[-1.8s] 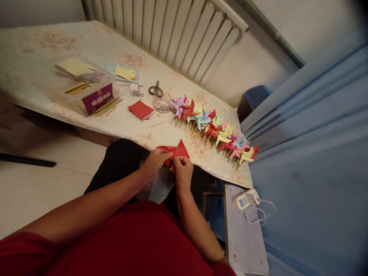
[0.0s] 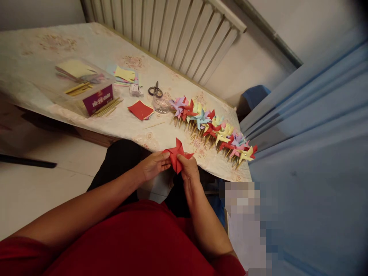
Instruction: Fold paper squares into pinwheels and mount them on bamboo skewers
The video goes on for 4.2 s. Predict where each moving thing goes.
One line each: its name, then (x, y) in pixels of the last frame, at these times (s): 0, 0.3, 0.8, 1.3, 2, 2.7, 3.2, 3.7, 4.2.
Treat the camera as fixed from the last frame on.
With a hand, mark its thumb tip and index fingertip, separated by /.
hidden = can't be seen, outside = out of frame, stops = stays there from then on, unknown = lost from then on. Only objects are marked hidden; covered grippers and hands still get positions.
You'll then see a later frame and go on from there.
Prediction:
red paper pinwheel: (177, 154) (176, 153) (174, 153) (169, 151) stops
right hand: (177, 155)/(178, 154) (176, 152)/(176, 154) (174, 153)/(174, 154) (187, 159)/(187, 158) (174, 163)/(171, 162) (174, 157)/(173, 162) (173, 157)/(172, 162) (173, 156)/(171, 161) (179, 157)/(179, 159)

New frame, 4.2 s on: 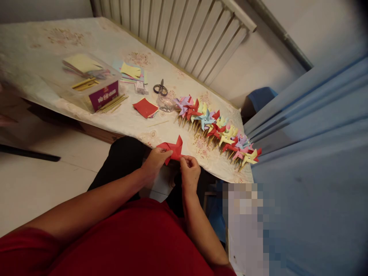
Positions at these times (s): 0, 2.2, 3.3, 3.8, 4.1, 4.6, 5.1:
red paper pinwheel: (174, 151) (173, 127) (144, 97) (144, 96) (144, 96) (145, 95) (155, 99)
left hand: (175, 153)/(171, 158) (173, 126)/(173, 129) (143, 94)/(141, 95) (144, 93)/(141, 96) (145, 94)/(142, 96) (146, 93)/(144, 94) (156, 99)/(152, 102)
right hand: (183, 157)/(183, 158) (183, 145)/(181, 146) (167, 99)/(166, 101) (164, 105)/(166, 105) (165, 105)/(166, 105) (166, 106)/(165, 111) (174, 139)/(173, 141)

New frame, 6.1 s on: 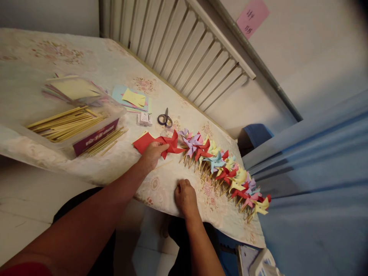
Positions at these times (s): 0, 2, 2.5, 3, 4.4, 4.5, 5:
red paper pinwheel: (170, 144) (171, 146) (173, 147) (175, 150) stops
left hand: (172, 146)/(170, 148) (172, 147)/(167, 149) (173, 148)/(168, 150) (174, 150)/(168, 153) (177, 153)/(172, 155) stops
right hand: (181, 187)/(177, 186) (184, 184)/(180, 186) (184, 184)/(181, 185) (189, 176)/(186, 178) (179, 154)/(177, 156) stops

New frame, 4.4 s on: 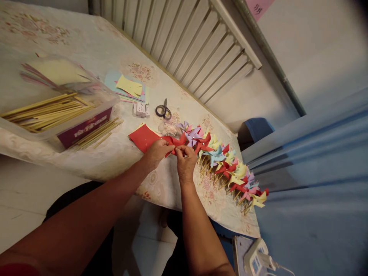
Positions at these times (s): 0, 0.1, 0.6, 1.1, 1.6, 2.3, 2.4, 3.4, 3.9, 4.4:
red paper pinwheel: (175, 144) (175, 144) (176, 144) (176, 145) (175, 145) (175, 147) (175, 147) (177, 150) stops

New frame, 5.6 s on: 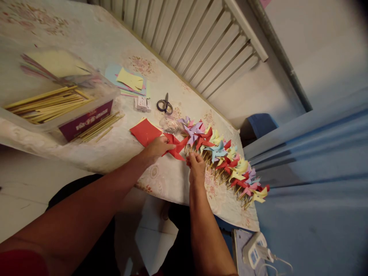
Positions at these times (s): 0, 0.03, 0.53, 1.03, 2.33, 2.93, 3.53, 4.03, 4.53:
red paper pinwheel: (176, 146) (175, 146) (169, 136) (167, 135) (167, 133) (177, 146) (184, 154) (187, 155) (187, 157)
bamboo skewer: hidden hidden (169, 158) (169, 158) (167, 160) (184, 169) (198, 167) (199, 171) (200, 171)
left hand: (176, 147)/(168, 147) (175, 146)/(168, 146) (171, 137)/(167, 136) (169, 135)/(164, 134) (169, 134)/(161, 134) (179, 146)/(175, 146) (186, 154)/(186, 152) (189, 156)/(188, 153) (189, 157)/(189, 154)
right hand: (189, 153)/(187, 156) (190, 155)/(188, 158) (183, 164)/(179, 165) (183, 164)/(179, 165) (167, 165)/(163, 160) (186, 166)/(182, 170) (202, 164)/(197, 164) (204, 163)/(201, 161) (206, 162)/(203, 163)

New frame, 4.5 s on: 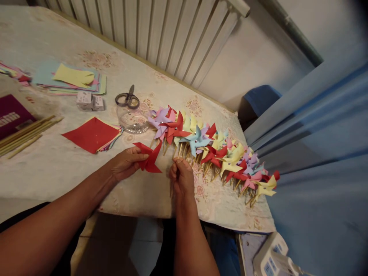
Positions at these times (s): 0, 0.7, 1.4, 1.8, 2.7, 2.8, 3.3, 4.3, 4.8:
right hand: (176, 159)/(175, 162) (172, 159)/(172, 161) (176, 159)/(175, 162) (175, 162)/(175, 157) stops

